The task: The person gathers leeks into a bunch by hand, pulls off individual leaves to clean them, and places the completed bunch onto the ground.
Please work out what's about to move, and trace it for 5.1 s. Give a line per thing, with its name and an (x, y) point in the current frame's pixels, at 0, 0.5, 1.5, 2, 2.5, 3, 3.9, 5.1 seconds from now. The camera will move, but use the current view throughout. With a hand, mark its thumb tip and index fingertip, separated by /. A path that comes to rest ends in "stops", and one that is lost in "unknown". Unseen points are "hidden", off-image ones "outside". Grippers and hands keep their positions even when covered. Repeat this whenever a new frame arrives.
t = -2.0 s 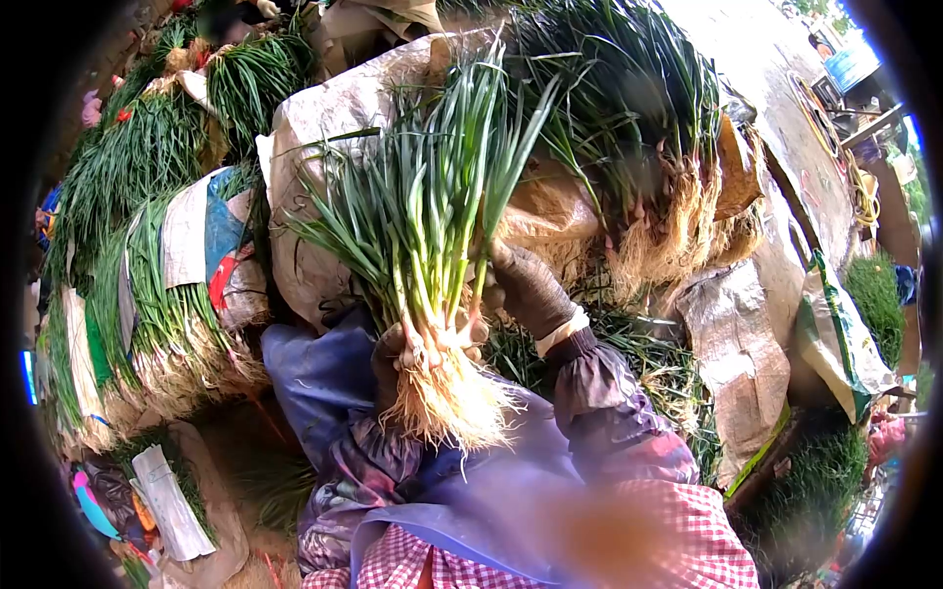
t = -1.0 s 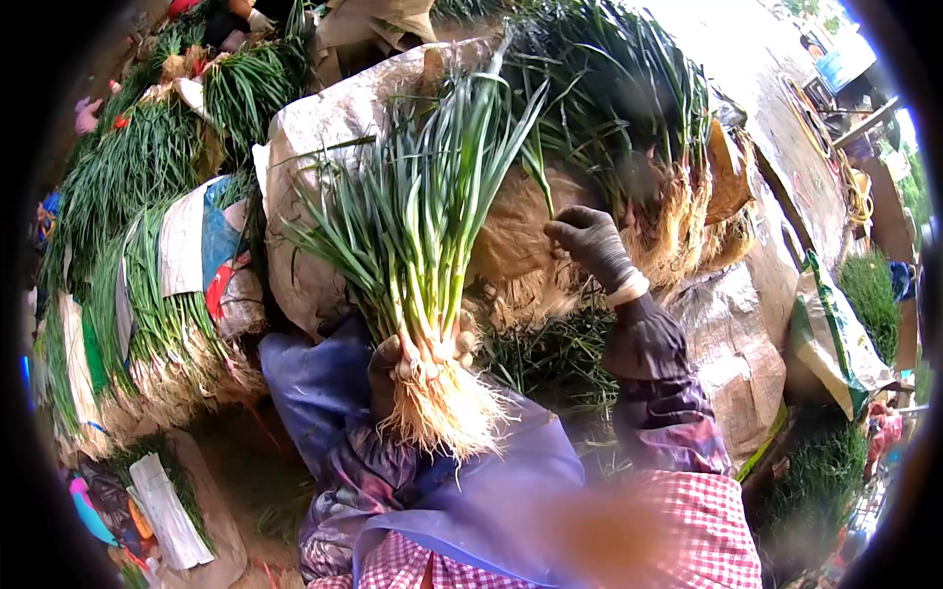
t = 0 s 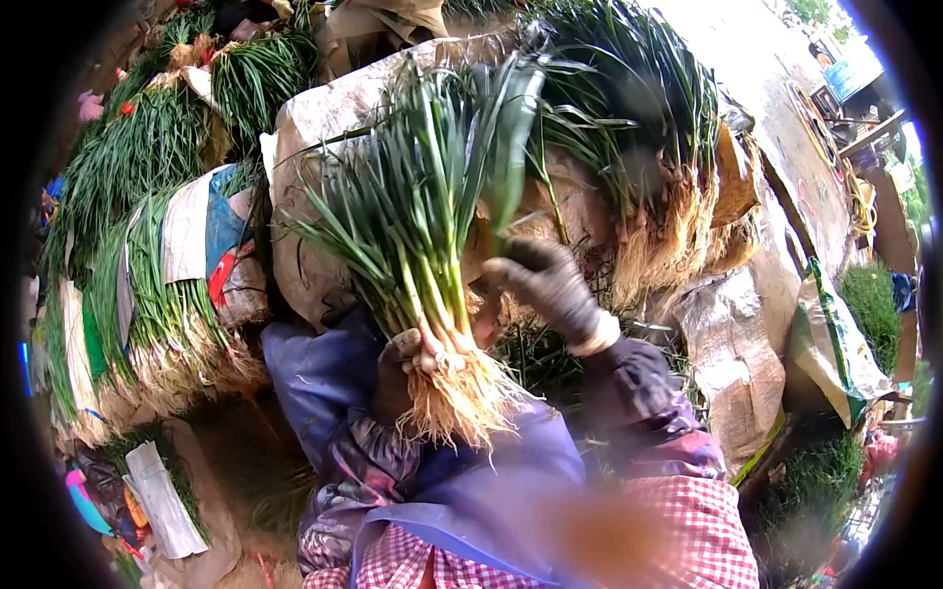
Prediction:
large bunch of leeks: (427, 280) (416, 284) (362, 268) (278, 290) (152, 464) (136, 533) outside outside
left hand: (410, 335)/(421, 353) (391, 337)/(430, 327) (414, 372)/(431, 390) (302, 372)/(319, 379) (191, 536)/(203, 489) (178, 576)/(176, 561) outside unknown
right hand: (488, 266)/(486, 261) (551, 391)/(560, 383) (432, 277)/(434, 227) (381, 322)/(360, 321) (378, 418)/(376, 421) (277, 432)/(235, 394) (248, 392)/(248, 393) (220, 585)/(208, 573)

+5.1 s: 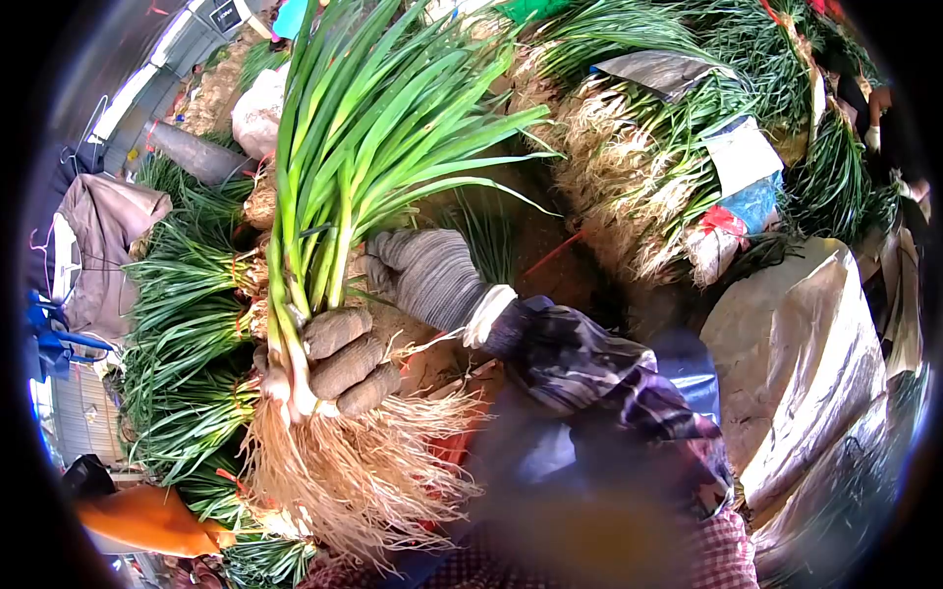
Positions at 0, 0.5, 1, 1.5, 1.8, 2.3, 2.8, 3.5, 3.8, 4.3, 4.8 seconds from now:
large bunch of leeks: (317, 258) (303, 287) (367, 332) (360, 333) (395, 360) (509, 348) (561, 335) (442, 295) (505, 318) (498, 305) (467, 308)
left hand: (266, 368)/(287, 297) (266, 438)/(277, 379) (287, 497)/(305, 464) (295, 497)/(329, 476) (312, 510)/(367, 494) (333, 471)/(400, 443) (319, 364)/(371, 304) (393, 351)/(441, 315) (463, 373)/(512, 347) (464, 370)/(514, 348) (447, 360)/(497, 343)
right hand: (371, 278)/(382, 251) (630, 319)/(636, 312) (474, 203)/(476, 195) (615, 301)/(619, 281) (444, 286)/(481, 256) (528, 256)/(527, 246) (544, 250)/(548, 235) (665, 220)/(655, 218) (634, 206)/(628, 181) (594, 364)/(600, 352) (588, 336)/(594, 300)

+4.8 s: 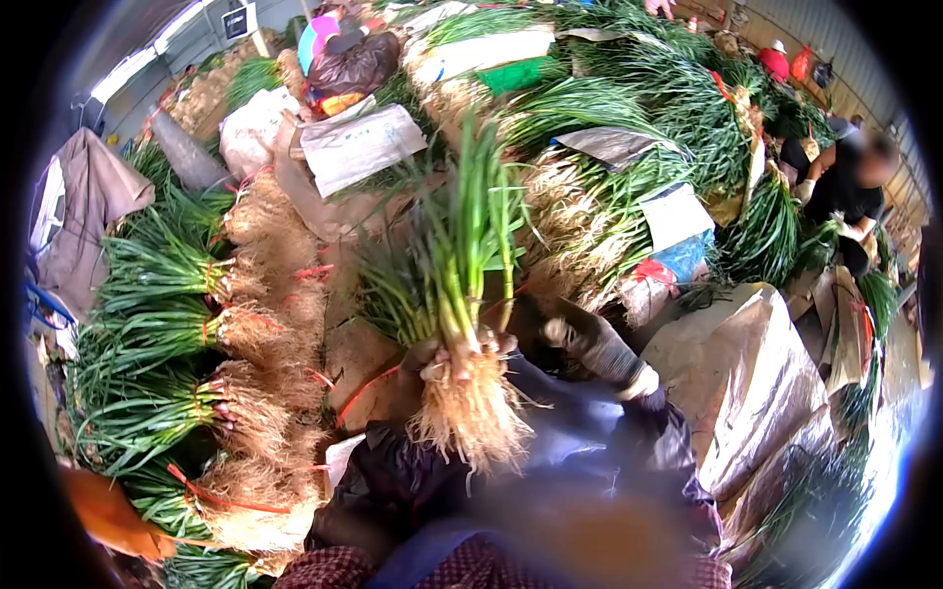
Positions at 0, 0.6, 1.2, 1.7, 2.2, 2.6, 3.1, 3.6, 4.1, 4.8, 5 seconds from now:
large bunch of leeks: (454, 302) (387, 208) (428, 317) (428, 318) (433, 325) (435, 332) (435, 334) (434, 327) (432, 317) (445, 298) (445, 298)
left hand: (434, 342)/(475, 330) (397, 225)/(410, 232) (448, 339)/(456, 349) (450, 352)/(441, 355) (446, 367)/(446, 373) (461, 384)/(456, 388) (430, 383)/(429, 383) (428, 373)/(427, 369) (464, 344)/(469, 331) (467, 331)/(474, 319) (505, 301)/(507, 289)
right hand: (540, 338)/(543, 318) (400, 205)/(407, 187) (459, 360)/(475, 341) (455, 360)/(469, 336) (464, 351)/(468, 344) (467, 364)/(475, 350) (467, 366)/(482, 348) (466, 360)/(468, 344) (493, 375)/(488, 368) (529, 351)/(522, 340) (595, 333)/(593, 310)

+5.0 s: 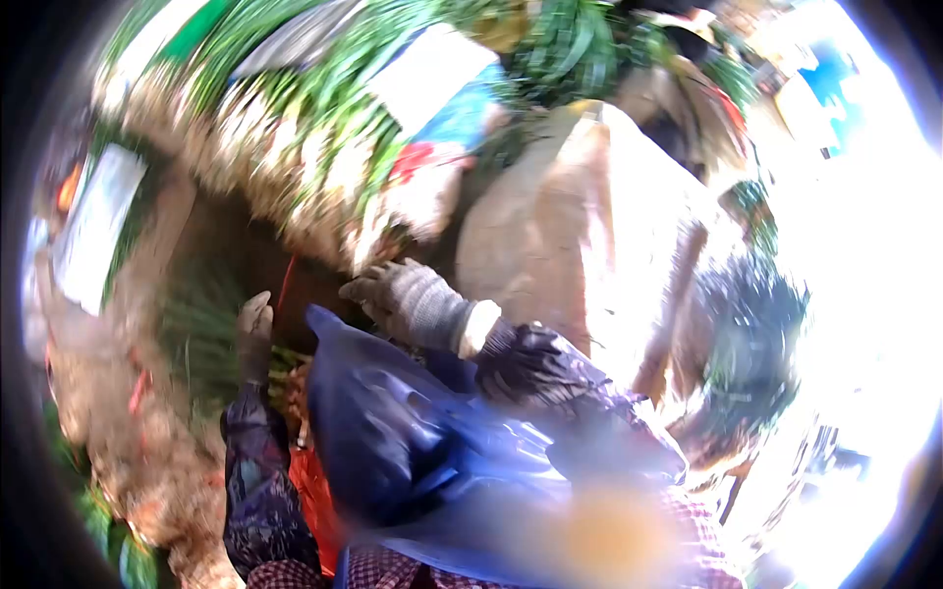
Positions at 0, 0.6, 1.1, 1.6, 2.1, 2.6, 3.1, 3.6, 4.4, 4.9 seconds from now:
small bunch of leeks: hidden (720, 435) (712, 432) (704, 449) (715, 488) (692, 467) (681, 439) (670, 443) (666, 459) (679, 476)
left hand: (272, 311)/(267, 294) (449, 303)/(444, 294) (622, 398)/(627, 372) (661, 469)/(656, 481) (676, 497)/(662, 511) (682, 469)/(672, 469) (673, 456)/(663, 450) (654, 444)/(646, 443) (642, 467)/(629, 472) (650, 476)/(639, 502)
right hand: (373, 323)/(353, 292) (672, 460)/(680, 453) (679, 440)/(674, 436) (679, 426)/(666, 420) (618, 465)/(619, 466) (706, 454)/(709, 458) (664, 467)/(667, 471) (651, 459)/(650, 458) (661, 487)/(664, 458) (673, 457)/(662, 452)

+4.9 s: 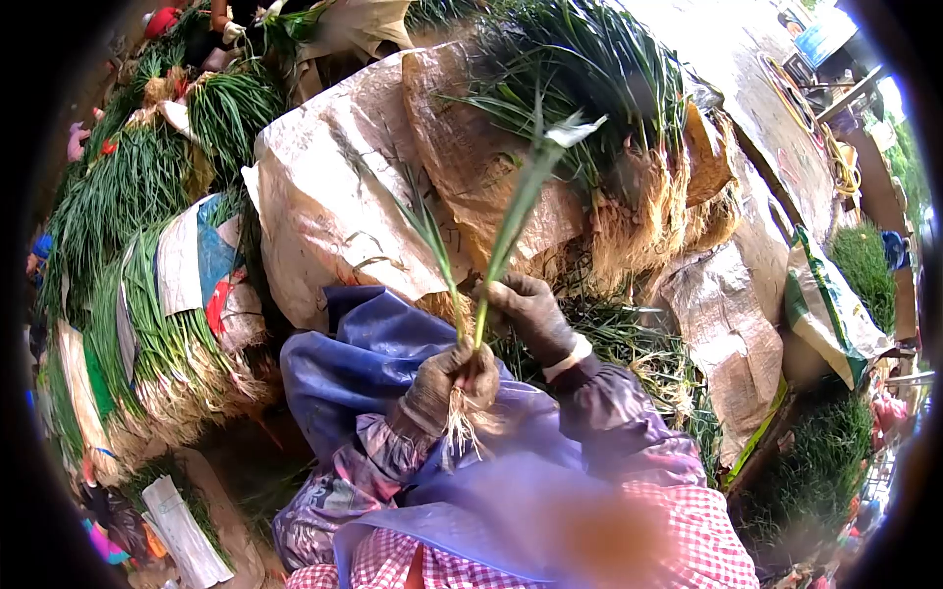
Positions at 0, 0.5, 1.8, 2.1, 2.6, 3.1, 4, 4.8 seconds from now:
small bunch of leeks: (471, 309) (359, 287) (421, 294) (435, 297) (379, 301) (437, 276) (441, 309) (433, 313)
left hand: (464, 333)/(485, 365) (370, 317)/(415, 339) (443, 314)/(460, 333) (452, 321)/(467, 340) (391, 327)/(415, 349) (455, 284)/(464, 298) (442, 332)/(477, 334) (439, 333)/(463, 350)
right hand: (487, 286)/(478, 293) (589, 234)/(601, 234) (509, 247)/(508, 249) (463, 261)/(468, 261) (543, 285)/(552, 270) (471, 333)/(478, 319) (493, 299)/(485, 258) (470, 290)/(481, 288)

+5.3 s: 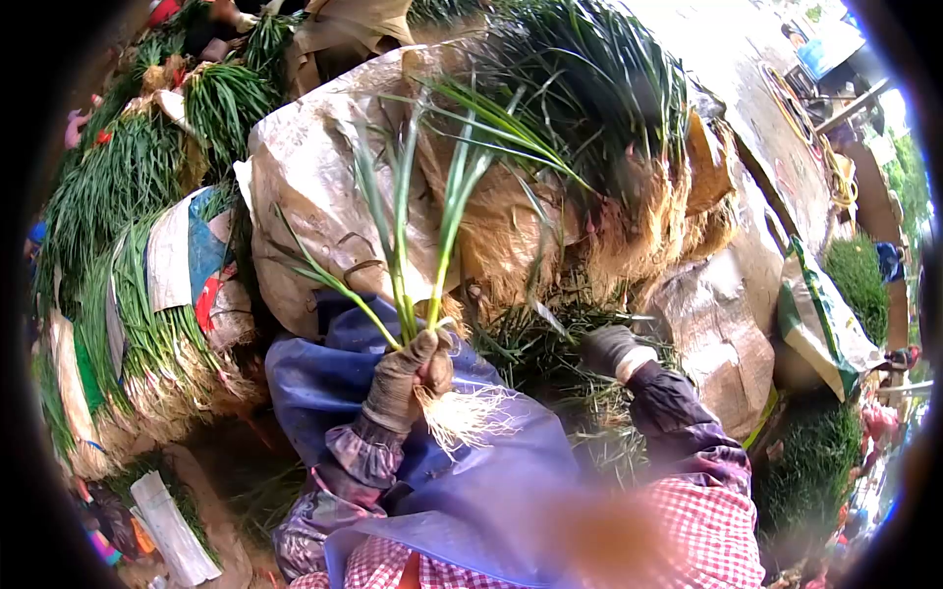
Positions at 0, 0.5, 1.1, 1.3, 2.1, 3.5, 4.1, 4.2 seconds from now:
small bunch of leeks: (410, 309) (409, 306) (392, 332) (383, 296) (418, 318) (334, 306) (366, 300) (375, 303)
left hand: (424, 335)/(446, 340) (447, 338)/(442, 348) (408, 362)/(423, 391) (403, 334)/(424, 353) (460, 343)/(459, 346) (346, 329)/(370, 309) (391, 329)/(413, 318) (406, 329)/(418, 328)
right hand: (578, 357)/(588, 355) (507, 236)/(505, 233) (506, 299)/(512, 296) (589, 210)/(601, 208) (454, 285)/(449, 289) (542, 228)/(559, 201) (594, 224)/(609, 227) (550, 239)/(558, 235)

